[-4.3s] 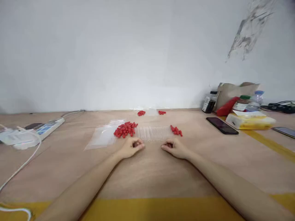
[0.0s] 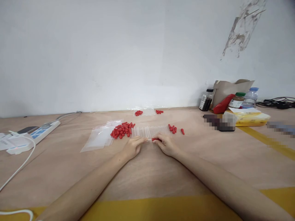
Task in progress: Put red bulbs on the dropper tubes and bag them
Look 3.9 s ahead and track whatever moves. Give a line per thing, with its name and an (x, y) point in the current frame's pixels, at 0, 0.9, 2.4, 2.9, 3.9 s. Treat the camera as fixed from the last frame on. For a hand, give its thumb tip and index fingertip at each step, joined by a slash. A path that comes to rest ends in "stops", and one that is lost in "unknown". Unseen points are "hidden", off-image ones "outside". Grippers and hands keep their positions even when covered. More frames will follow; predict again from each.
red rubber bulb: (155, 139) (158, 139) (158, 138) (157, 132) (174, 125)
clear dropper tube: (147, 141) (150, 141) (149, 140) (149, 138) (177, 131)
left hand: (141, 142)/(149, 141) (147, 144)/(148, 142) (146, 142)/(146, 145) (145, 140)/(147, 143) (142, 139)/(142, 140)
right hand: (154, 141)/(152, 141) (157, 142)/(156, 142) (156, 140)/(155, 140) (154, 134)/(155, 130) (175, 123)/(178, 122)

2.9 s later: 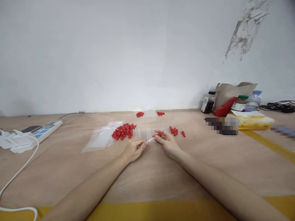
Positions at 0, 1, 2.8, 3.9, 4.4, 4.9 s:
red rubber bulb: (159, 134) (175, 127) stops
red rubber bulb: (183, 134) (183, 134) (184, 131) (156, 139) (157, 140) (158, 142)
clear dropper tube: (150, 140) (179, 133) hidden hidden hidden hidden
clear dropper tube: hidden hidden (150, 132) (150, 140) (150, 142) (150, 143)
left hand: (147, 142)/(148, 144) (143, 141)/(143, 141) (150, 129)/(146, 132) (144, 142)/(148, 140) (142, 143)/(149, 141) (142, 144)/(150, 142)
right hand: (156, 135)/(156, 132) (177, 125)/(179, 124) (181, 129)/(181, 129) (156, 142)/(154, 140) (156, 143)/(154, 143) (156, 145)/(155, 145)

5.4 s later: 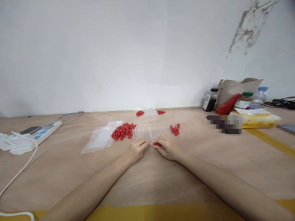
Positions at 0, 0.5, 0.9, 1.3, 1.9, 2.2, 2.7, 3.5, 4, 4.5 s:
red rubber bulb: (158, 145) (157, 144) (159, 139) (187, 116) (180, 126) hidden hidden (181, 126) stops
red rubber bulb: hidden hidden hidden hidden hidden (176, 127) (179, 126) (167, 127) (159, 139) (159, 140)
clear dropper tube: (150, 144) (150, 144) (151, 141) (186, 128) (182, 133) hidden hidden hidden (183, 133) (183, 133)
clear dropper tube: hidden hidden hidden hidden hidden hidden (151, 134) (152, 131) (152, 140) (152, 141)
left hand: (145, 145)/(151, 143) (147, 146)/(152, 143) (148, 145)/(152, 140) (147, 141)/(148, 136) (147, 143)/(147, 141) (147, 143)/(147, 141) (150, 133)/(145, 135) (152, 129)/(150, 130) (148, 142)/(151, 140) (145, 143)/(152, 140)
right hand: (155, 146)/(154, 145) (155, 146)/(153, 145) (155, 142)/(154, 138) (182, 119)/(183, 116) (181, 124)/(181, 123) (176, 126)/(176, 127) (177, 122)/(179, 123) (165, 127)/(165, 128) (159, 142)/(156, 140) (159, 143)/(157, 142)

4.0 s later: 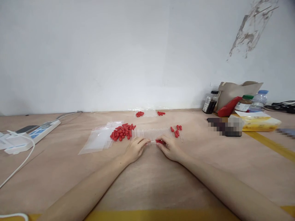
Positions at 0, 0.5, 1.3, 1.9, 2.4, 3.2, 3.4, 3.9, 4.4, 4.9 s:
red rubber bulb: (159, 141) (159, 142) (159, 146) (159, 148) (161, 138) (182, 124) (179, 125) stops
clear dropper tube: (152, 142) (152, 143) (153, 145) (153, 147) (152, 140) (184, 134) (181, 133) hidden hidden hidden
left hand: (147, 144)/(151, 142) (144, 145)/(152, 142) (143, 147)/(154, 144) (147, 148)/(155, 145) (150, 143)/(152, 139) (144, 140)/(144, 138) (144, 141)/(144, 139) (143, 140)/(143, 139) (139, 135)/(136, 136) (145, 130)/(140, 130)
right hand: (158, 144)/(156, 142) (159, 145)/(156, 144) (158, 148)/(155, 147) (158, 150)/(154, 149) (157, 142)/(156, 135) (180, 127)/(182, 127) (179, 128)/(181, 127) (179, 128)/(179, 127) (177, 132)/(176, 131) (175, 125)/(174, 122)

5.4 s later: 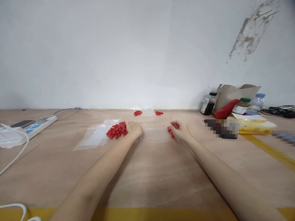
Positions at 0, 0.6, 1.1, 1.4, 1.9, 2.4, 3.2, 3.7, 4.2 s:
red rubber bulb: (169, 129) (170, 130) (169, 130) (167, 130) (156, 137) (155, 138) (154, 143) (154, 146) (155, 138)
clear dropper tube: hidden (137, 133) (138, 132) (137, 123) (145, 138) (146, 139) (147, 144) (147, 145) (147, 141)
left hand: (141, 129)/(138, 128) (138, 132)/(132, 130) (138, 131)/(134, 131) (139, 124)/(137, 126) (140, 141)/(143, 140) (140, 142)/(146, 140) (139, 145)/(147, 143) (143, 146)/(148, 146) (145, 144)/(148, 139)
right hand: (171, 126)/(171, 124) (169, 127)/(169, 126) (169, 127)/(168, 125) (167, 127)/(167, 126) (154, 140)/(152, 137) (153, 141)/(151, 139) (154, 145)/(151, 145) (152, 148)/(149, 147) (151, 142)/(152, 136)

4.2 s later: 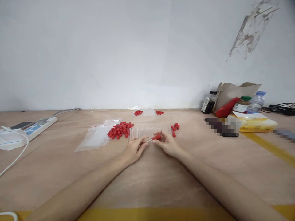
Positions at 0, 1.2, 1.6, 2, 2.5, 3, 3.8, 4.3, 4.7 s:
red rubber bulb: (157, 138) (173, 126) stops
red rubber bulb: (174, 134) (174, 134) (174, 134) (173, 132) (167, 129) (159, 132) (155, 140) (157, 142) (157, 145)
clear dropper tube: (148, 141) (176, 133) hidden hidden hidden hidden (176, 135) stops
clear dropper tube: hidden hidden hidden (137, 136) (139, 134) (141, 130) (147, 141) (149, 142) (150, 145)
left hand: (147, 144)/(149, 138) (143, 143)/(144, 144) (143, 143)/(144, 144) (137, 136)/(135, 137) (140, 130)/(134, 130) (141, 130)/(140, 130) (140, 142)/(146, 140) (139, 144)/(149, 143) (141, 146)/(151, 145)
right hand: (153, 142)/(153, 136) (174, 129)/(175, 129) (175, 129)/(174, 131) (173, 133)/(177, 139) (168, 130)/(171, 134) (159, 134)/(160, 132) (154, 142)/(152, 141) (154, 144)/(152, 143) (154, 147)/(151, 147)

